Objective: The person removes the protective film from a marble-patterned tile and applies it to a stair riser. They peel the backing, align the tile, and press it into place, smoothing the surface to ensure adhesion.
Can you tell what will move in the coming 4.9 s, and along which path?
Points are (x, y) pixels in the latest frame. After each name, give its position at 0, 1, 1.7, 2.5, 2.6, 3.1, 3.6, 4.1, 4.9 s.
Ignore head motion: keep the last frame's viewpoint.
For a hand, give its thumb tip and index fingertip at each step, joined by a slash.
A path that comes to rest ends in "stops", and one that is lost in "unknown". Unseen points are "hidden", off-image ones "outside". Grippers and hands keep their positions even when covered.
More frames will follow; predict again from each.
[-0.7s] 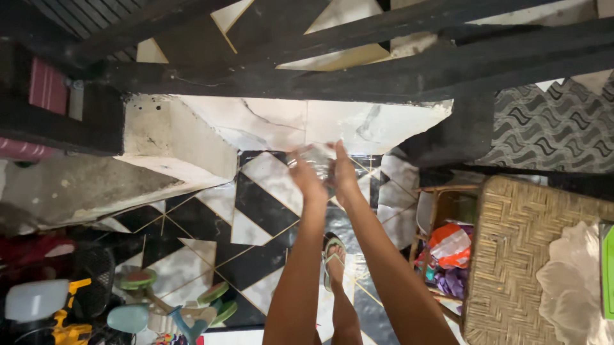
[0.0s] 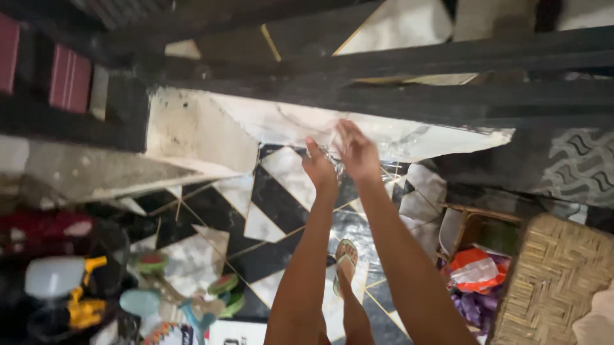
crumpled silvery backing film: (333, 155) outside outside outside outside outside outside outside outside
left hand: (309, 141)/(324, 156) (564, 303)/(555, 284) outside outside outside outside outside outside outside
right hand: (350, 138)/(343, 126) (574, 317)/(585, 318) outside outside outside outside outside outside outside

